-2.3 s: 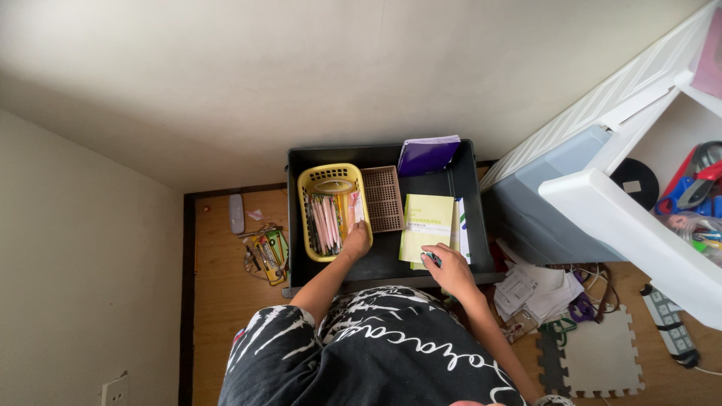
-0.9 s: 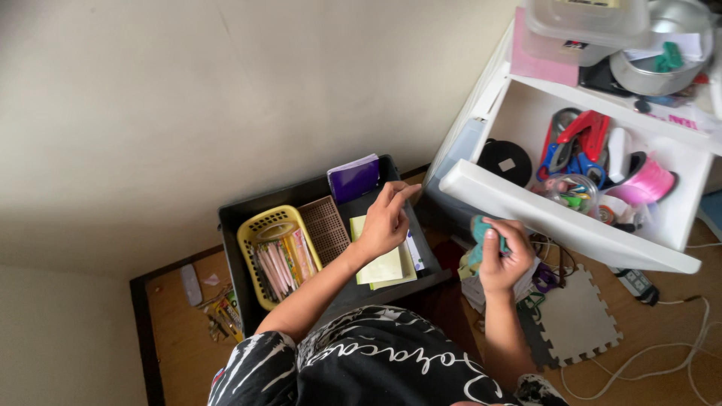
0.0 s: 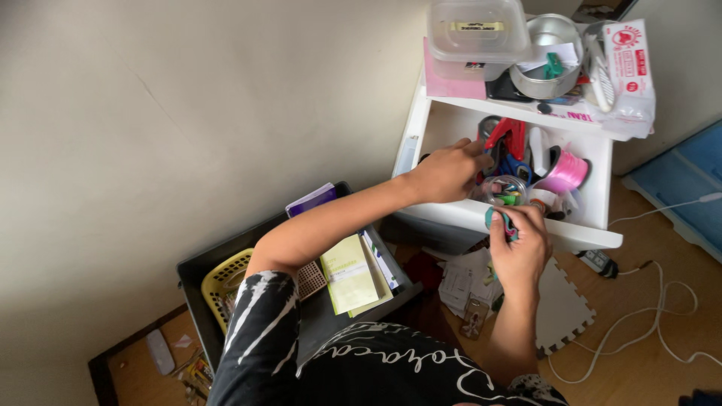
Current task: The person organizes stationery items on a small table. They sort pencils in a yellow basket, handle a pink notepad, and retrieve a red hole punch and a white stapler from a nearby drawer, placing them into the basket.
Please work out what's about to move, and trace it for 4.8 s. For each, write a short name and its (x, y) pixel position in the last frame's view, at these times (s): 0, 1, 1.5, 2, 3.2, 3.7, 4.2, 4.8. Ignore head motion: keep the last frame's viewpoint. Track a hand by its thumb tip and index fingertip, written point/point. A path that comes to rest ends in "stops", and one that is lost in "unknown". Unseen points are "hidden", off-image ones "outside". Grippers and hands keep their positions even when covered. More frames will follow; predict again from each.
red hole punch: (509, 138) (517, 141) (499, 138) (422, 158) (306, 216) (281, 231) (273, 231) (264, 238)
teal patterned cloth: (502, 223) (501, 230) (498, 229) (493, 230) (292, 261) (284, 256) (268, 279) (252, 291)
left hand: (479, 187)/(489, 166) (497, 146)/(498, 146) (469, 138)/(472, 146) (388, 175)/(405, 160) (308, 250)/(314, 242) (287, 254)/(295, 239) (273, 257)/(280, 242) (274, 266)/(275, 252)
right hand: (493, 214)/(498, 206) (492, 221)/(495, 213) (490, 221)/(493, 212) (487, 222)/(493, 212) (293, 264)/(285, 257) (282, 258)/(276, 252) (266, 279)/(259, 275) (249, 292)/(239, 286)

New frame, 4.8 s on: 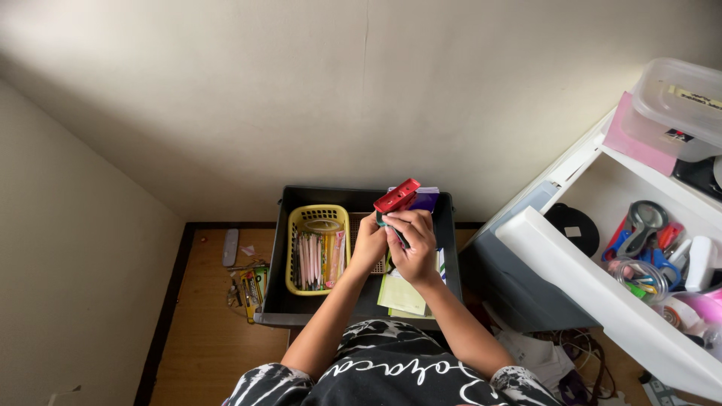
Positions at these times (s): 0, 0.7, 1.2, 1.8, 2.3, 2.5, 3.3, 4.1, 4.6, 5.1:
red hole punch: (397, 197) (401, 210) (408, 201) (432, 207) (486, 215) (509, 219) (664, 323) (656, 324) stops
teal patterned cloth: (391, 228) (424, 207) (409, 228) (444, 263) (476, 264) (490, 269) (622, 363) (655, 369) stops
magnifying glass: (646, 217) (646, 217) (646, 217) (646, 217) (646, 217) (646, 217) (646, 217) (646, 217) (715, 215) outside
left hand: (396, 223)/(403, 213) (395, 221)/(402, 195) (391, 219)/(399, 194) (425, 222)/(434, 205) (473, 227)/(487, 216) (493, 229)/(506, 211) (609, 233)/(637, 231) (606, 250)/(622, 264) (609, 238)/(628, 262) (633, 264)/(671, 288)
right hand: (388, 227)/(386, 218) (422, 195)/(420, 189) (402, 222)/(401, 215) (434, 218)/(442, 212) (486, 223)/(494, 202) (505, 225)/(518, 204) (660, 323)/(701, 323) (657, 329)/(684, 328) stops

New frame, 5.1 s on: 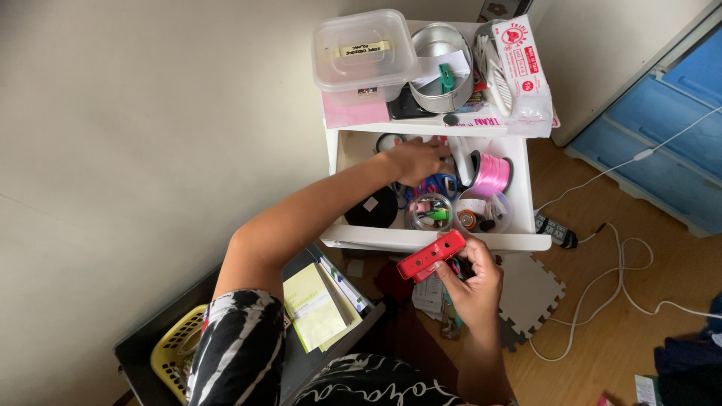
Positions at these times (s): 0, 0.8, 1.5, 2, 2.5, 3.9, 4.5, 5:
red hole punch: (431, 256) (428, 259) (426, 260) (426, 257) (423, 257) (424, 256) (422, 257) (320, 288)
teal patterned cloth: (451, 295) (454, 279) (453, 275) (455, 273) (456, 275) (455, 288) (439, 305) (368, 325)
translucent white hole punch cover: hidden hidden hidden hidden hidden hidden (393, 205) (301, 258)
white stapler: (461, 161) (461, 161) (455, 175) (431, 170) stops
left hand: (417, 178)/(451, 173) (378, 165)/(389, 169) (444, 168)/(459, 168) (421, 158)/(438, 157) (454, 155)/(440, 149) (443, 179)/(457, 170) (381, 206)/(382, 191) (288, 269)/(290, 262)
right hand: (435, 260)/(450, 237) (434, 262)/(448, 240) (432, 262)/(446, 240) (433, 260)/(450, 237) (431, 259)/(447, 236) (431, 260)/(449, 239) (424, 260)/(440, 241) (327, 297)/(337, 267)

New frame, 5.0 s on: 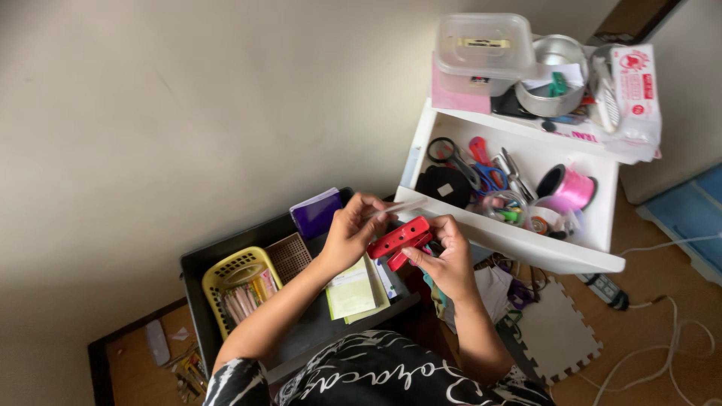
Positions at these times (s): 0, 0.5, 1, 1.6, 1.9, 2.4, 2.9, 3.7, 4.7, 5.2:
red hole punch: (400, 240) (346, 248) (314, 268) (312, 261) (310, 264) (311, 264) (310, 265) (303, 263) (294, 261) (294, 257)
teal patterned cloth: (435, 284) (389, 288) (367, 296) (358, 292) (352, 294) (340, 285) (334, 282) (341, 302) (344, 305) (328, 255)
translucent white hole punch cover: (396, 208) (332, 238) (301, 258) (301, 249) (300, 250) (302, 251) (301, 251) (275, 255) (270, 255) (271, 262)
left hand: (382, 214)/(384, 208) (321, 254)/(331, 229) (281, 287)/(302, 255) (285, 271)/(279, 252) (281, 268)/(278, 255) (301, 266)/(295, 244) (297, 263)/(295, 243) (287, 269)/(275, 257) (284, 269)/(281, 244) (293, 269)/(286, 255)
right hand: (405, 249)/(422, 226) (350, 256)/(355, 217) (326, 258)/(316, 230) (325, 245)/(317, 229) (322, 248)/(314, 234) (303, 274)/(304, 237) (300, 278)/(296, 242) (309, 246)/(290, 248) (311, 256)/(297, 271) (343, 232)/(341, 232)

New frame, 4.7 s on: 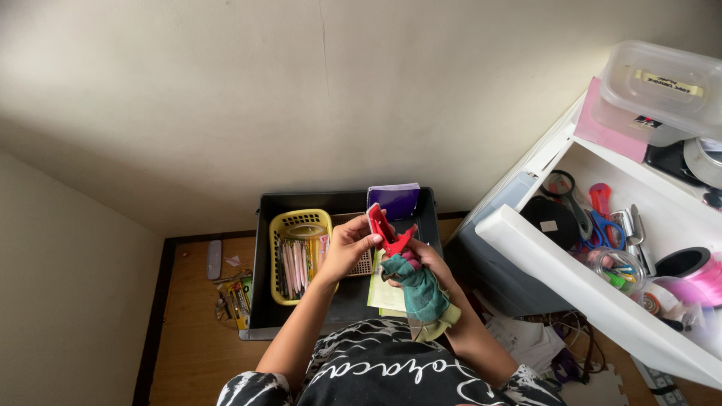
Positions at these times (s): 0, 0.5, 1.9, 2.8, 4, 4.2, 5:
red hole punch: (390, 233) (390, 231) (386, 230) (378, 242) (365, 216) (365, 215) (362, 211)
teal patterned cloth: (421, 293) (429, 241) (380, 237) (392, 223) (376, 231) (374, 236) (366, 231)
translucent white hole punch cover: (371, 220) (368, 226) (368, 228) (363, 232) (347, 219) stops
left hand: (379, 237)/(383, 214) (385, 240)/(383, 226) (385, 249)/(379, 233) (378, 246)/(373, 232) (363, 232)/(357, 219) stops
right hand: (408, 235)/(388, 244) (453, 225)/(450, 225) (382, 246)/(379, 230) (392, 232)/(388, 222) (378, 245)/(372, 237) (377, 250)/(371, 244) (368, 242)/(360, 230)

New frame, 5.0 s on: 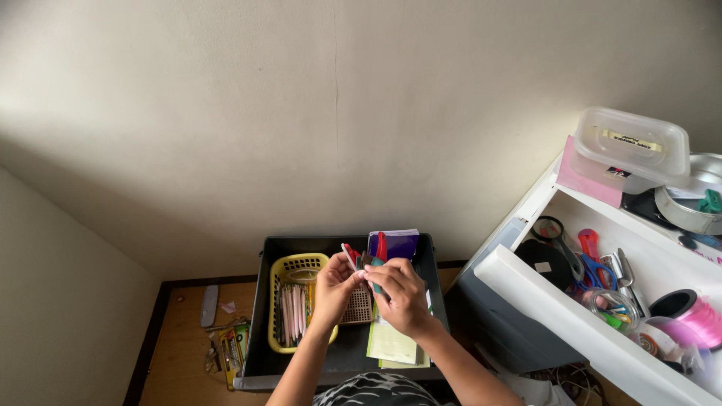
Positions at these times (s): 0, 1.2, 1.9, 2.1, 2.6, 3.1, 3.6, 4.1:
red hole punch: (368, 253) (353, 251) (360, 263) (363, 272) (343, 256) (355, 273) (340, 260) (340, 260)
teal patterned cloth: (373, 274) (366, 280) (381, 276) (385, 256) (360, 282) (367, 261) (344, 277) (344, 293)
translucent white hole punch cover: (350, 258) (332, 249) (340, 256) (347, 262) (328, 248) (346, 260) (352, 243) (358, 248)
left hand: (364, 271)/(359, 258) (347, 260)/(342, 248) (354, 268)/(351, 246) (358, 273)/(359, 251) (336, 260)/(339, 243) (346, 270)/(355, 253) (323, 262)/(350, 250) (314, 250)/(351, 239)
right hand: (375, 285)/(368, 273) (367, 293)/(360, 277) (378, 275)/(377, 262) (384, 255)/(383, 242) (355, 289)/(353, 276) (364, 261)/(364, 250) (341, 284)/(340, 271) (345, 301)/(338, 291)

